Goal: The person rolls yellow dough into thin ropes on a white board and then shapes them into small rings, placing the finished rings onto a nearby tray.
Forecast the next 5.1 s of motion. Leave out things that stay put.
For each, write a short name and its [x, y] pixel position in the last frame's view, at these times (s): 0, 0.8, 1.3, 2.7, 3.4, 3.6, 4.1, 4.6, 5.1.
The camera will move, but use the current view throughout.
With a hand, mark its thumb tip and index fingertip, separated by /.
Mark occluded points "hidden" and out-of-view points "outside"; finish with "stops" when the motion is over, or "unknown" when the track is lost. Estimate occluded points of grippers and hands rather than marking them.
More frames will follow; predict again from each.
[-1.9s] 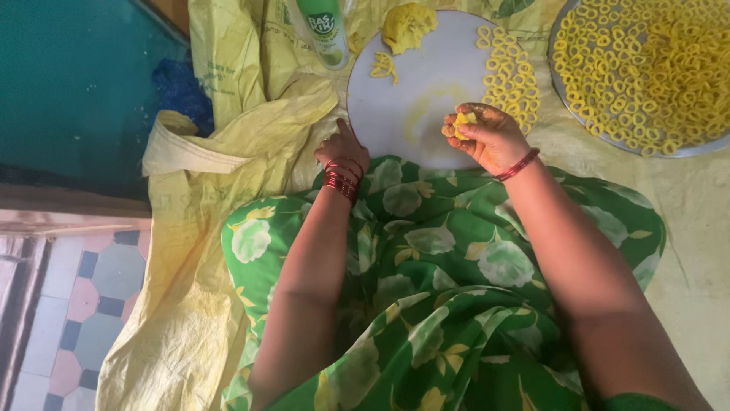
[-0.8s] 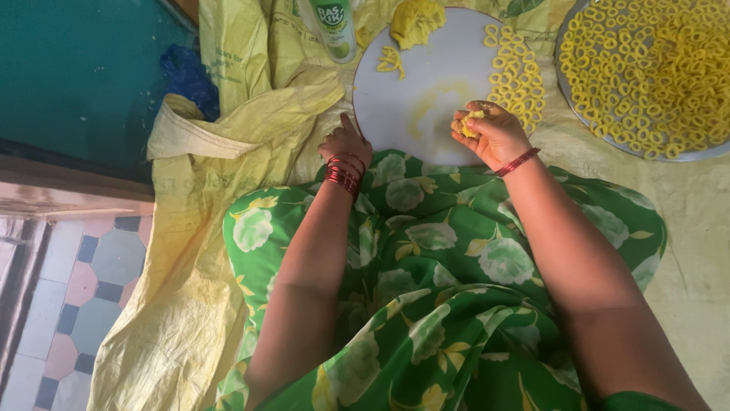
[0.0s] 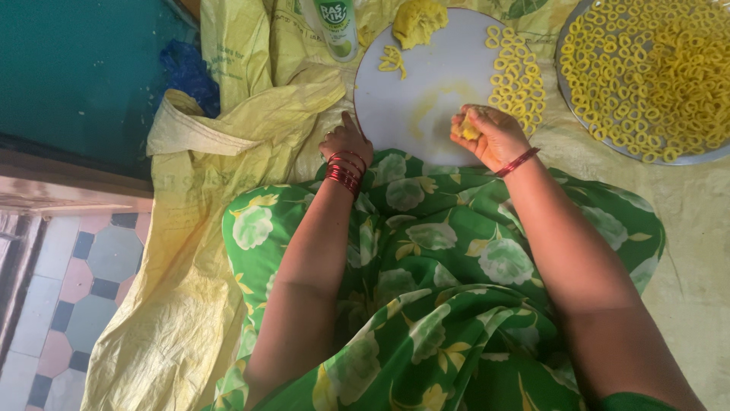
small piece of yellow dough: [469, 127] [466, 124] [470, 119] hidden [454, 142] [421, 156] [430, 158] [448, 145] [436, 143]
left hand: [365, 140]/[341, 111] [364, 141]/[341, 113] [362, 136]/[335, 117] [359, 155]/[347, 149] [408, 209]/[406, 202] [409, 211]/[409, 206] [430, 205]/[422, 203] [428, 200]/[422, 200] [387, 156]/[384, 157]
right hand: [472, 112]/[465, 110] [475, 128]/[462, 112] [469, 120]/[464, 113] [424, 139]/[443, 111] [449, 141]/[466, 114] [418, 152]/[428, 122] [470, 166]/[454, 134] [454, 140]/[457, 133] [428, 147]/[441, 132]

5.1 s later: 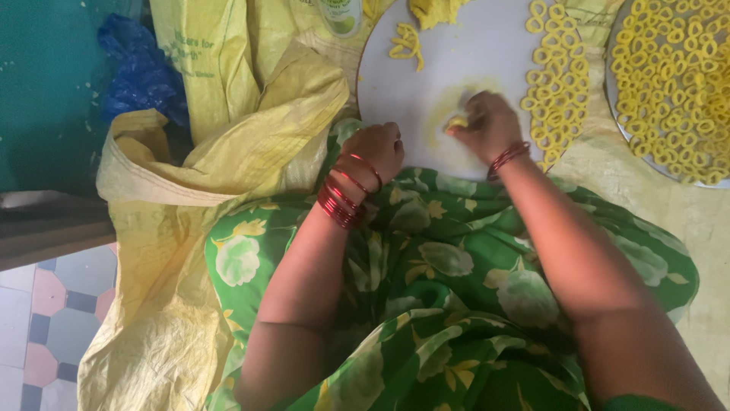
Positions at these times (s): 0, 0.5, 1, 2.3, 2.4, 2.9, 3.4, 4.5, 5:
small piece of yellow dough: [457, 122] [482, 121] [478, 98] [487, 110] [485, 110] [473, 109] [486, 111] [476, 108] hidden
left hand: [399, 143]/[394, 141] [390, 136]/[384, 126] [372, 132]/[363, 119] [375, 131]/[366, 100] stops
right hand: [449, 130]/[466, 111] [453, 122]/[457, 112] [475, 109]/[475, 100] [470, 112]/[500, 76] [449, 131]/[478, 87] [449, 129]/[482, 85] [466, 122]/[505, 74] [449, 129]/[490, 92] [422, 150]/[454, 104]

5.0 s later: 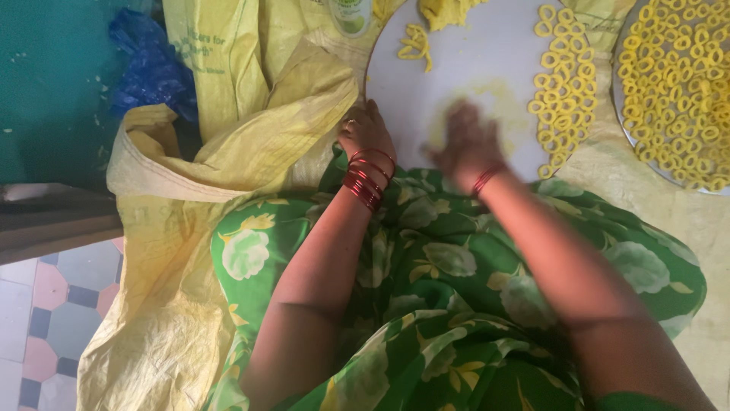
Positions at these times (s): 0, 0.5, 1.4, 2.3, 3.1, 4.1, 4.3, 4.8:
small piece of yellow dough: hidden hidden [509, 95] [488, 96] [468, 128] [482, 96] [458, 124] [433, 133]
left hand: [377, 132]/[369, 103] [373, 128]/[367, 102] [374, 129]/[367, 103] [377, 125]/[370, 97] [378, 122]/[373, 97] [378, 124]/[375, 97] [381, 127]/[375, 97] [387, 120]/[378, 89]
right hand: [423, 151]/[456, 107] [408, 171]/[424, 121] [540, 76]/[566, 48] [453, 124]/[501, 90] [421, 175]/[458, 137] [458, 119]/[496, 79] [416, 168]/[442, 125] [441, 124]/[450, 97]

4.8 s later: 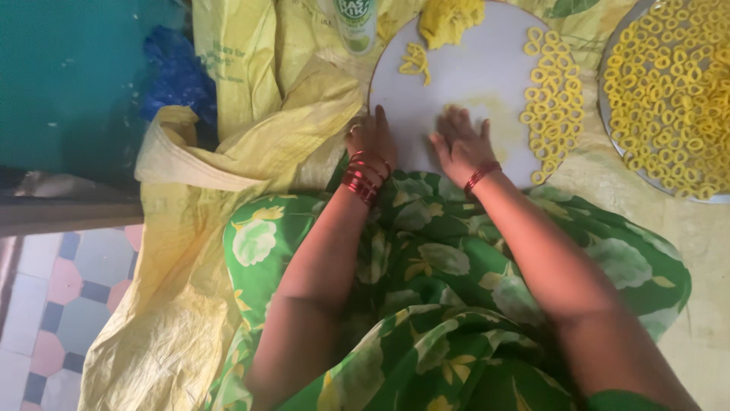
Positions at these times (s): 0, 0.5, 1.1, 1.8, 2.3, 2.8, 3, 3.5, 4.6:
small piece of yellow dough: [421, 140] [365, 146] [365, 146] [365, 146] [365, 146] [365, 146] [365, 146] [365, 146] hidden
left hand: [383, 133]/[375, 103] [392, 185]/[385, 149] [400, 250]/[393, 228] [401, 248]/[394, 222] [395, 242]/[389, 215] [296, 243]/[292, 208] [275, 248]/[258, 225] [263, 243]/[251, 231] [364, 106]/[347, 71]
right hand: [432, 137]/[442, 113] [508, 78]/[421, 112] [512, 136]/[399, 173] [500, 144]/[392, 184] [500, 117]/[380, 163] [405, 154]/[301, 182] [375, 158]/[276, 182] [375, 170]/[283, 180] [401, 158]/[401, 107]

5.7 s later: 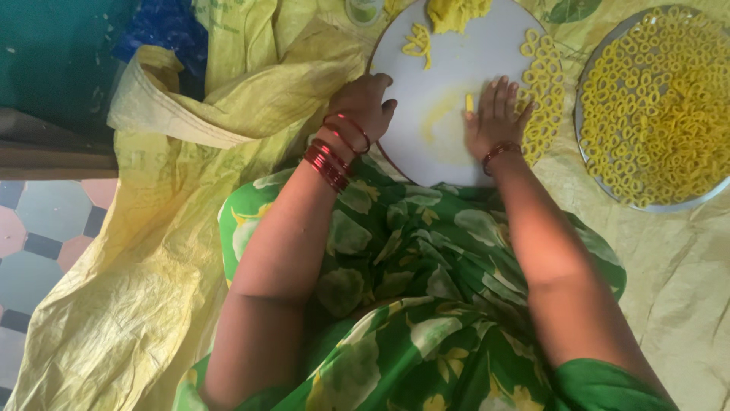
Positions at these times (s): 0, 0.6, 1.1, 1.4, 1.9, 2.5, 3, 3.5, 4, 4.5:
small piece of yellow dough: [470, 106] [462, 106] [455, 107] [450, 107] [427, 129] [430, 119] [425, 112] [427, 124] [439, 122] [456, 119]
left hand: [392, 102]/[387, 82] [389, 109]/[382, 90] [388, 114]/[381, 93] [389, 115]/[381, 94] [388, 116]/[379, 98] [390, 122]/[379, 104] stops
right hand: [463, 110]/[490, 78] [453, 115]/[477, 83] [398, 154]/[415, 114] [433, 129]/[458, 95] [474, 92]/[492, 65] [401, 168]/[423, 132] [417, 149]/[427, 112] [429, 147]/[446, 144] [436, 137]/[457, 97] [440, 133]/[467, 96]

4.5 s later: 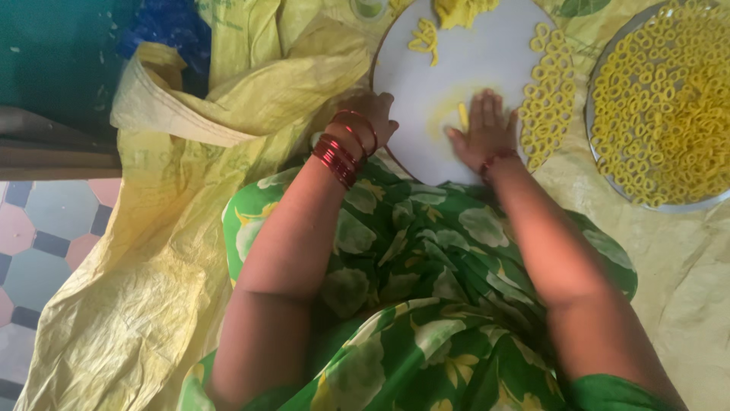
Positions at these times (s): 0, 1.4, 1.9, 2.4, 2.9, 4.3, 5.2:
small piece of yellow dough: [463, 118] hidden [470, 105] [468, 103] hidden [450, 109] [454, 108]
right hand: [446, 131]/[474, 93] [429, 134]/[454, 94] [449, 122]/[479, 85] [450, 118]/[477, 87] [421, 133]/[440, 97] [423, 137]/[463, 110] [431, 136]/[470, 113]

